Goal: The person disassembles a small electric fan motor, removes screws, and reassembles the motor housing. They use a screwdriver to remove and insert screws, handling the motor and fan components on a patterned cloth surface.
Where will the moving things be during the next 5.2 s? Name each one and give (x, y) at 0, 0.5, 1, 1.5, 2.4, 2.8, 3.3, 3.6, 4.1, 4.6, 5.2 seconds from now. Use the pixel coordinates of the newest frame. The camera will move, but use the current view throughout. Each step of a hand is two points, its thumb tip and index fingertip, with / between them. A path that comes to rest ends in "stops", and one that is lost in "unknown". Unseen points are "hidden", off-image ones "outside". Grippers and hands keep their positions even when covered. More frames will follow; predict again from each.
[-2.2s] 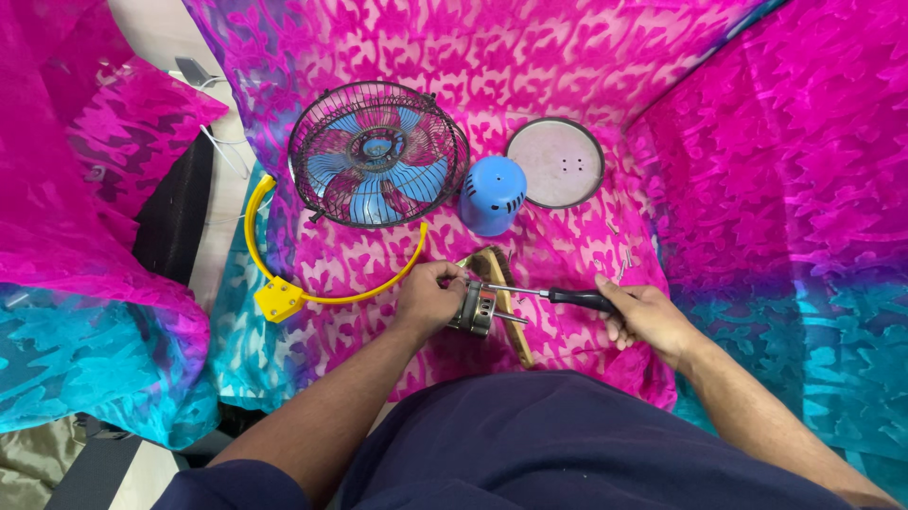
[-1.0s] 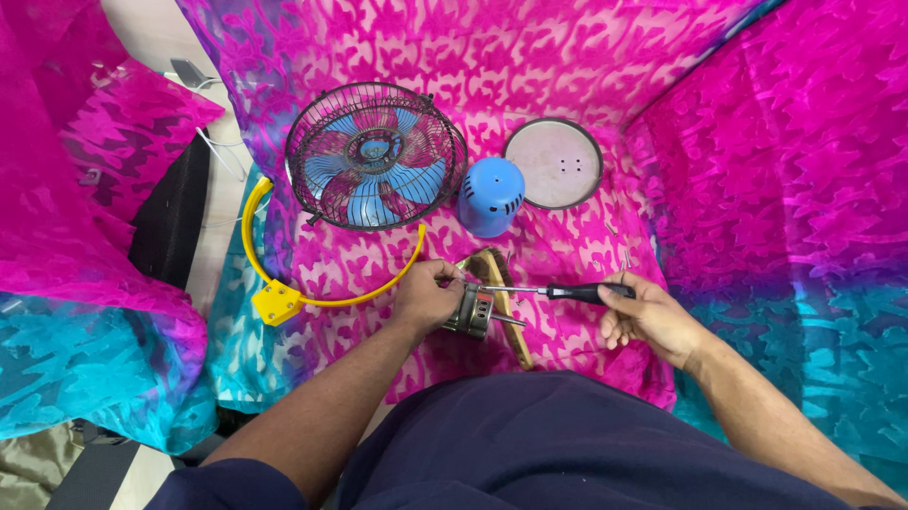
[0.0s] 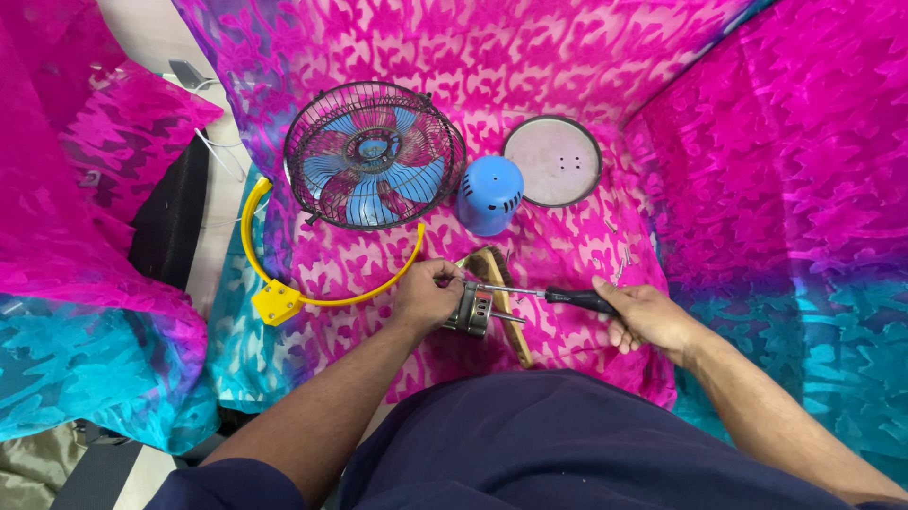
right hand: (596, 288)/(595, 316) (595, 287)/(591, 313) (603, 295)/(599, 311) (608, 300)/(608, 300) (608, 298)/(607, 297) (606, 296)/(604, 299) (605, 300)/(604, 294) (600, 289)/(596, 317) (604, 295)/(599, 315) (607, 296)/(597, 307) (607, 298)/(604, 295)

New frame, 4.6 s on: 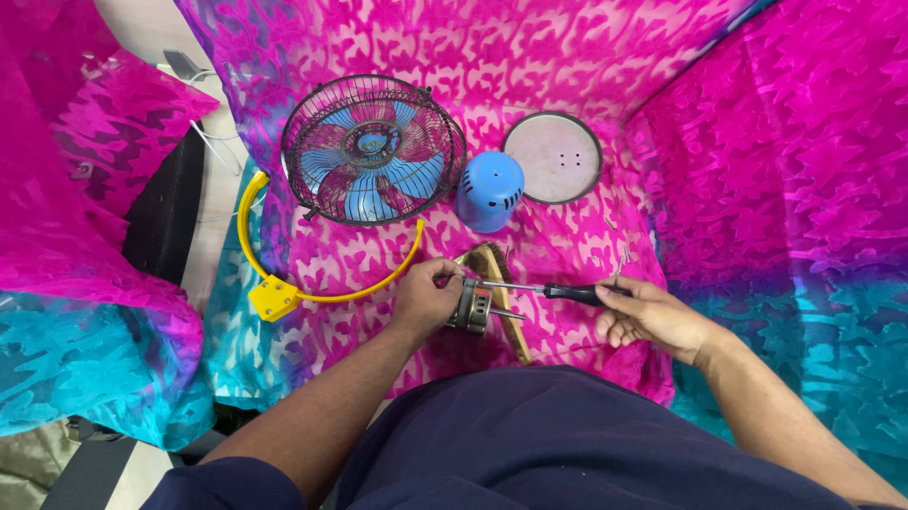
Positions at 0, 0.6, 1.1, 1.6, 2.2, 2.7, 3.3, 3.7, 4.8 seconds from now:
right hand: (607, 293)/(598, 304) (608, 295)/(605, 292) (604, 298)/(601, 292) (605, 291)/(601, 300) (598, 287)/(597, 320) (598, 288)/(594, 320) (605, 291)/(602, 297) (600, 288)/(595, 305) (598, 293)/(602, 281)

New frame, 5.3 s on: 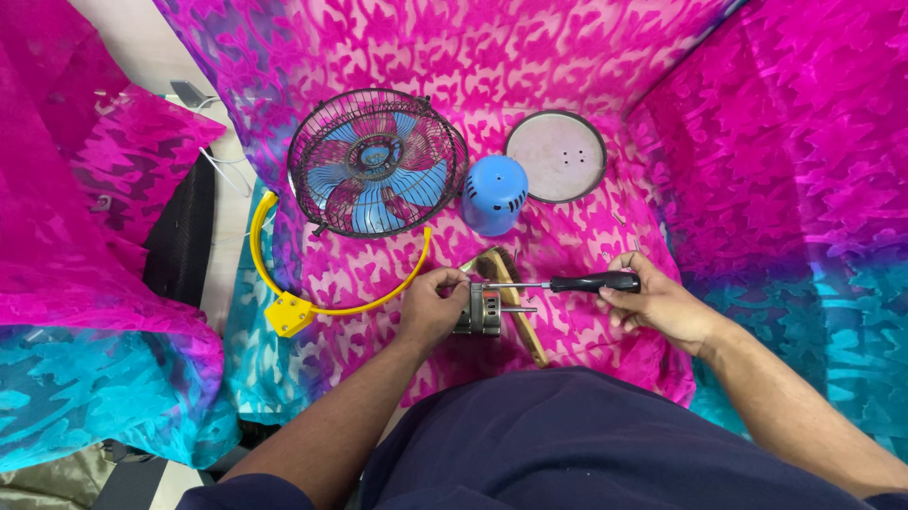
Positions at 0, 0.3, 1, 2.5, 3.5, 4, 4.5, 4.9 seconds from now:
left hand: (466, 285)/(468, 281) (468, 285)/(468, 283) (468, 284)/(468, 281) (466, 287)/(465, 280) (464, 287)/(465, 281) (488, 294)/(467, 283) stops
right hand: (609, 287)/(613, 281) (605, 280)/(605, 306) (608, 281)/(608, 289) (605, 276)/(603, 295) (605, 277)/(611, 309) (604, 283)/(603, 301) (597, 282)/(604, 304) (588, 309)/(586, 302)

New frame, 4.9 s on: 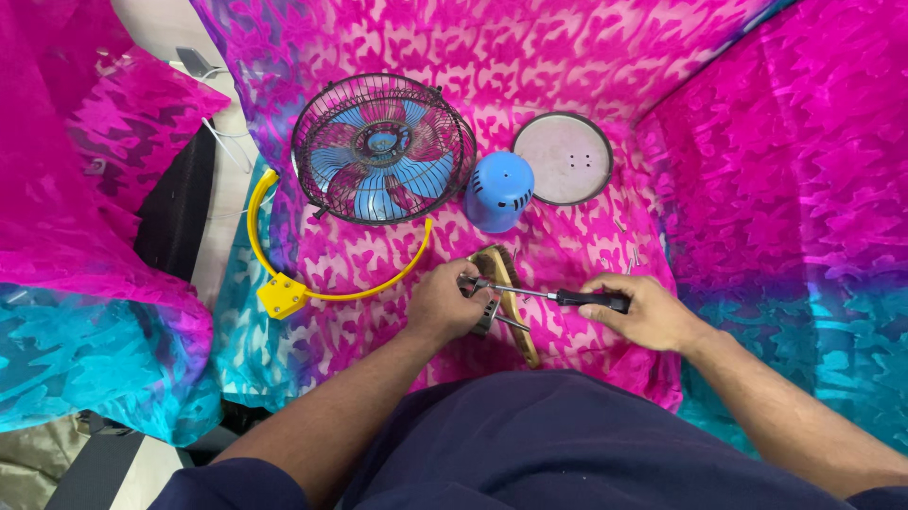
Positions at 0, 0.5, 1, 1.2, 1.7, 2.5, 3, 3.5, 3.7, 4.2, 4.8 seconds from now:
metal fan motor: (480, 307) (477, 301) (483, 292) (481, 298) (483, 284) (469, 290) (472, 295) (473, 289) (475, 287) (475, 293) (474, 285)
black-handled screwdriver: (566, 297) (559, 313) (557, 313) (571, 304) (560, 304) stops
long metal screw: (631, 265) (631, 265) (631, 265) (631, 265) (631, 265) (631, 265) (631, 265) (631, 265) (627, 265) (616, 267) (602, 258)
left hand: (490, 293)/(475, 279) (487, 289)/(478, 285) (507, 309)/(475, 270) (493, 318)/(473, 268) (491, 282)/(468, 262) (477, 290)/(452, 266) (487, 300)/(457, 267) (487, 294)/(451, 259) (500, 303)/(448, 258) (490, 324)/(449, 261) (483, 314)/(440, 250)
right hand: (588, 311)/(586, 304) (573, 309)/(571, 330) (568, 319)/(570, 334) (583, 320)/(580, 331) (564, 338)/(580, 323) (643, 275)/(647, 269) (640, 272)/(645, 274) (630, 271)/(640, 270) (623, 275)/(630, 269) (630, 277)/(631, 271) (596, 268)/(599, 265)

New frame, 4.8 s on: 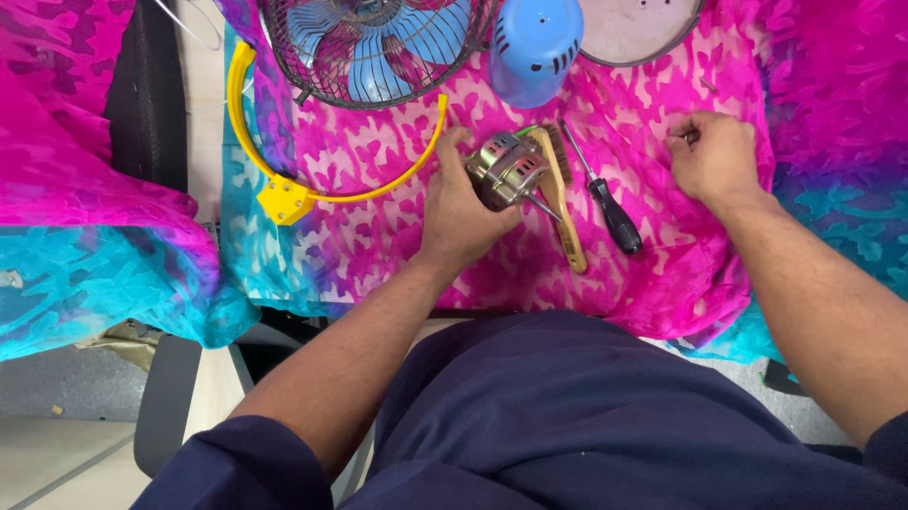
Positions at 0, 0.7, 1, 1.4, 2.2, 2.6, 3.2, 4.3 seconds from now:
metal fan motor: (505, 171) (510, 179) (513, 168) (514, 161) (589, 15) outside outside outside
long metal screw: (687, 137) (694, 161) (619, 212) (609, 226) hidden hidden hidden hidden
left hand: (515, 207)/(461, 127) (526, 213)/(508, 167) (531, 197)/(509, 163) (519, 197)/(481, 125) (613, 75)/outside outside (647, 29)/outside (690, 85)/outside
right hand: (670, 140)/(676, 135) (682, 147)/(686, 149) (624, 188)/(622, 188) (611, 200)/(609, 200) (706, 123)/(702, 114) (754, 98)/(756, 78) (812, 56)/(803, 40) (782, 23)/(808, 12)

